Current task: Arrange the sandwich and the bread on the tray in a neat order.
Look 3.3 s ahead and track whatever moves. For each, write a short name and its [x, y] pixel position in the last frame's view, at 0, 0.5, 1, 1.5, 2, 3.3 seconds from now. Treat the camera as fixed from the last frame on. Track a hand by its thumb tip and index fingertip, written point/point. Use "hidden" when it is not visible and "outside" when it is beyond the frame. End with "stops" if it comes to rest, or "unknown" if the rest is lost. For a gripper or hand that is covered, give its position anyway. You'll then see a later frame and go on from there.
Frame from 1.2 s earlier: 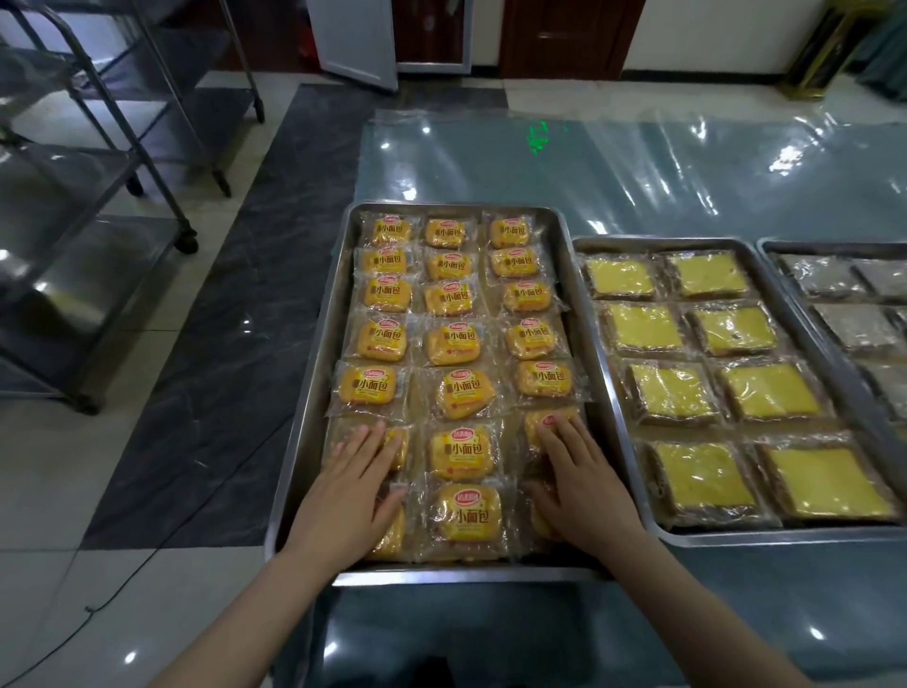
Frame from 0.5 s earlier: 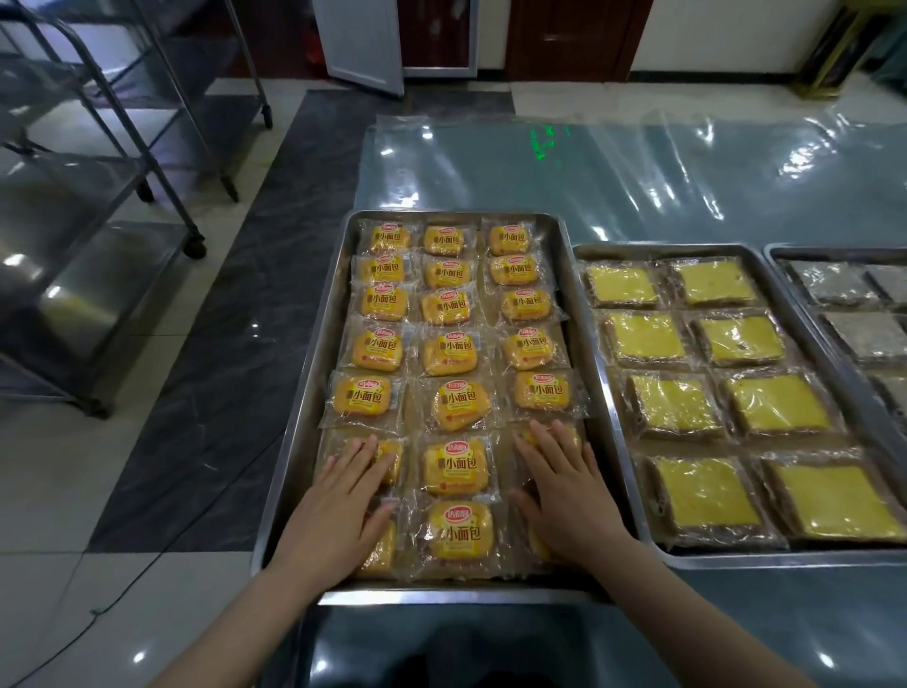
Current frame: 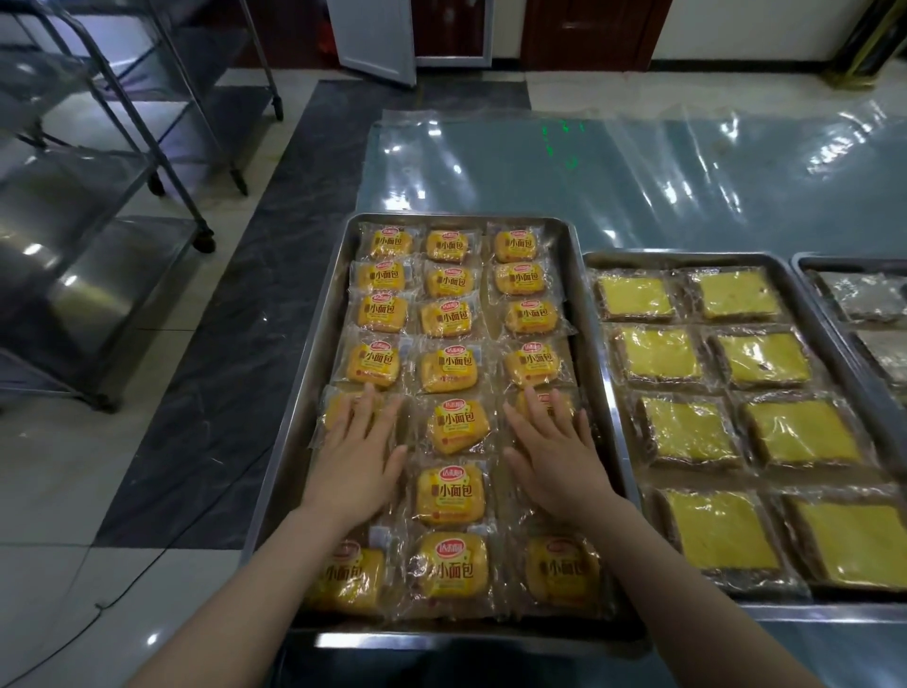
left hand: [407, 444]/[396, 388] [408, 456]/[384, 397] [404, 449]/[386, 395] [430, 386]/[408, 334] [426, 380]/[403, 335] [466, 340]/[464, 296]
right hand: [505, 445]/[507, 397] [449, 445]/[440, 396] [427, 447]/[423, 401] [508, 386]/[512, 348] [444, 390]/[439, 346] [509, 312]/[508, 287]

